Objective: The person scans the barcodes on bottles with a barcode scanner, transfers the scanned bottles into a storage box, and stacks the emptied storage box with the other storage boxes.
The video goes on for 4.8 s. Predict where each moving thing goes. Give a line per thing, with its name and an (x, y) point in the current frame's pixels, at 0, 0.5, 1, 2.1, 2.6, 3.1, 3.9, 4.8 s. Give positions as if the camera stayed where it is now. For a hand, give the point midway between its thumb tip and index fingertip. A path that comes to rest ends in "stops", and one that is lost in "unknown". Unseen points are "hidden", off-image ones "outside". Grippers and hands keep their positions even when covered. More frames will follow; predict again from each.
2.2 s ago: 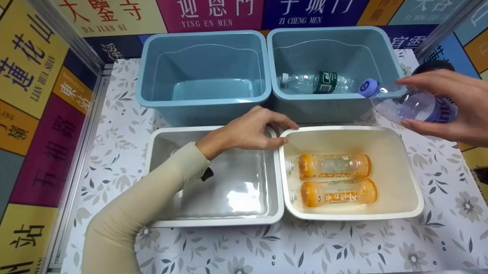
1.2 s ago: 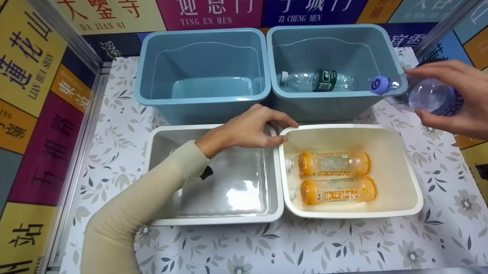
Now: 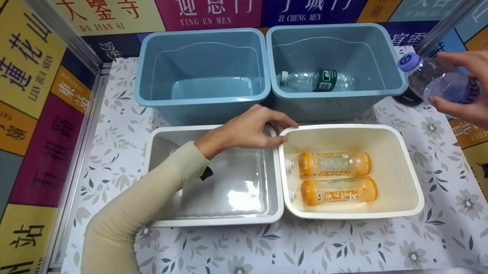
clear water bottle with purple cap: (439, 81) (437, 80) (430, 83) (434, 76) (432, 77) (431, 74) (425, 66) (379, 60)
right hand: (440, 70) (438, 72) (436, 79) (440, 69) (436, 70) (435, 69) (430, 59) (390, 58)

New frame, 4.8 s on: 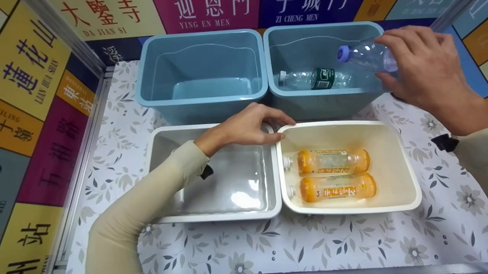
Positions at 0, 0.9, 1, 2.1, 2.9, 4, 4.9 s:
clear water bottle with purple cap: (374, 57) (344, 53) (342, 53) (322, 70) hidden hidden hidden
right hand: (384, 55) (354, 50) (351, 51) (331, 65) (334, 69) (347, 91) (331, 151)

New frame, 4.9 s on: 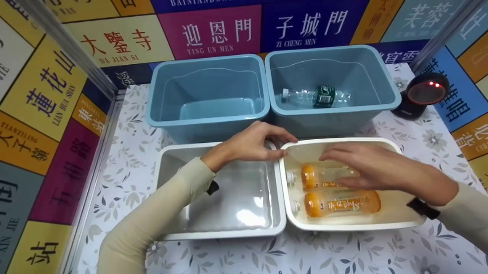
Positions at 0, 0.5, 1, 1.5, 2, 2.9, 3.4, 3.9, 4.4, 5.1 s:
orange-labeled bottle with white cap: (334, 175) (334, 175) (333, 175) (333, 176) (333, 175) (340, 162) (351, 148) (368, 130) (381, 123) (399, 116)
right hand: (333, 167) (326, 173) (318, 173) (315, 174) (321, 172) (334, 159) (347, 142) (366, 128) (383, 119) (399, 107)

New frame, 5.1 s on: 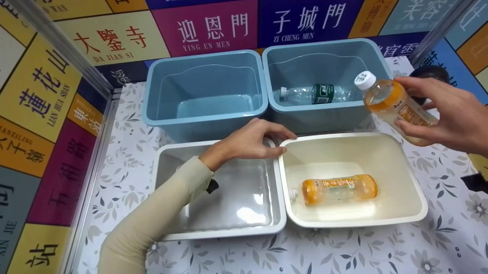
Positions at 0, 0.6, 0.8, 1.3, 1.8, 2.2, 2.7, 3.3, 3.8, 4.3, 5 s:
orange-labeled bottle with white cap: (399, 110) (413, 97) (415, 96) (421, 96) (429, 94) (429, 93) (433, 90) (433, 86) (430, 81) (432, 81) (431, 77)
right hand: (399, 101) (416, 88) (418, 86) (425, 83) (434, 78) (434, 79) (437, 77) (439, 74) stops

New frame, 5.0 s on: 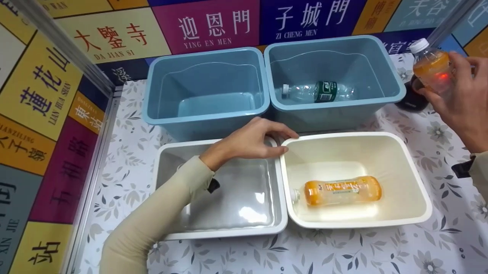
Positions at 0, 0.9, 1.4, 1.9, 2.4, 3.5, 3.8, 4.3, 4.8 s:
orange-labeled bottle with white cap: (437, 75) (434, 80) (430, 83) (431, 85) (433, 82) (411, 70) (400, 67) (374, 62) (343, 60)
right hand: (444, 69) (440, 74) (435, 75) (438, 78) (443, 75) (418, 65) (406, 64) (384, 64) (351, 61)

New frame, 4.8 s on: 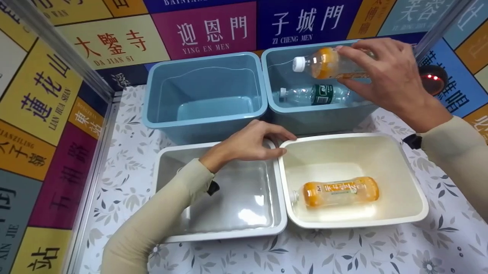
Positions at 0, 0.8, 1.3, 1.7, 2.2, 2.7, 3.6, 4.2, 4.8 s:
orange-labeled bottle with white cap: (338, 63) (313, 63) (301, 62) (290, 64) (280, 61) (266, 59) (238, 62) (225, 64) (209, 66)
right hand: (346, 64) (318, 62) (305, 61) (295, 62) (287, 58) (274, 56) (245, 59) (233, 61) (217, 63)

